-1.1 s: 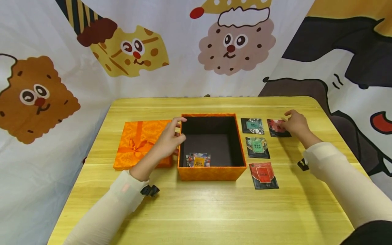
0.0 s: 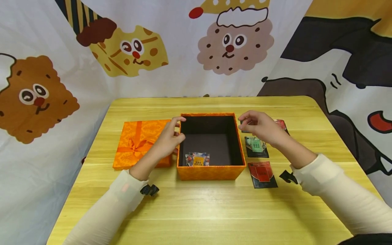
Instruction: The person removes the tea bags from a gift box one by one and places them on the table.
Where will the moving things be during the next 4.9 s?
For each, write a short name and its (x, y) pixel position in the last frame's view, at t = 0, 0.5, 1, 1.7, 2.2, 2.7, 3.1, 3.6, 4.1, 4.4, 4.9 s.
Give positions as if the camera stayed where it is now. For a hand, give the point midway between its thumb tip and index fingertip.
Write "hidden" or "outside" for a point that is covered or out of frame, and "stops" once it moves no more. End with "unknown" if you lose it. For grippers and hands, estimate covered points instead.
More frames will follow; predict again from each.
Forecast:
tea bag with orange label: (198, 160) (198, 160) (198, 160) (195, 160) (193, 160) (194, 159) (193, 158) (196, 154) (205, 142) (214, 137) (232, 132)
right hand: (241, 124) (213, 137) (200, 158) (201, 163) (201, 158) (200, 160) (198, 160) (194, 153) (202, 135) (212, 128) (230, 122)

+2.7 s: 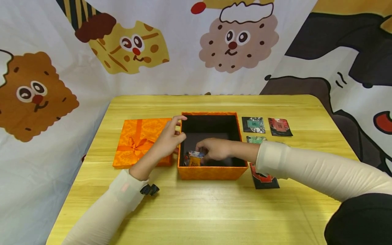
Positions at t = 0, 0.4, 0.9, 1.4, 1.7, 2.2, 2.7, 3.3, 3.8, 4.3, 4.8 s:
tea bag with orange label: (195, 159) (194, 158) (197, 154) (206, 142) (216, 137) (235, 133) (254, 131) (267, 135) (275, 140) (285, 145) (289, 150)
right hand: (201, 160) (199, 160) (195, 153) (203, 135) (214, 128) (232, 122) (250, 120) (264, 120) (275, 126) (283, 132) (288, 137)

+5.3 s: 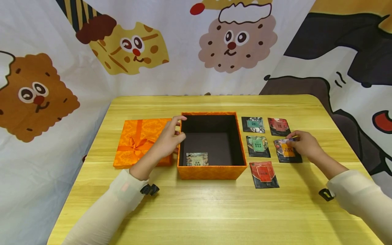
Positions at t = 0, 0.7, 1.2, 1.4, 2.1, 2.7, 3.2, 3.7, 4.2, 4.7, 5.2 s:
right hand: (289, 140) (288, 140) (278, 135) (272, 134) (249, 137) (238, 137) (220, 140) (202, 145) (198, 160) (201, 165) (205, 158)

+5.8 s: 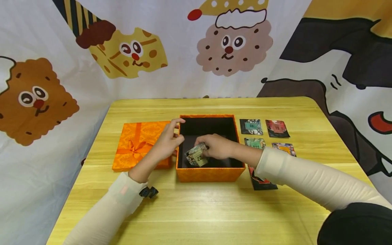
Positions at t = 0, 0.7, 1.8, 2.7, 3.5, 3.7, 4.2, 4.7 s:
tea bag with pale cream label: (198, 156) (200, 151) (219, 144) (255, 141) (283, 152) (287, 156) (292, 167) (294, 178)
right hand: (199, 153) (198, 144) (213, 134) (250, 128) (279, 138) (282, 143) (289, 154) (290, 165)

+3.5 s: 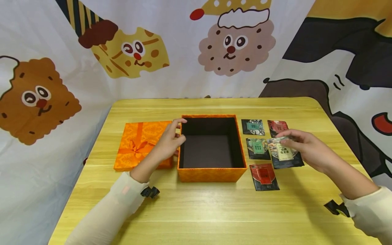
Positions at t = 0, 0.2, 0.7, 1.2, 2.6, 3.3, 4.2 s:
tea bag with pale cream label: (285, 153) (289, 156) (295, 168) (297, 179) (297, 184) stops
right hand: (281, 139) (285, 144) (291, 155) (292, 165) (293, 170) (275, 148) (254, 125)

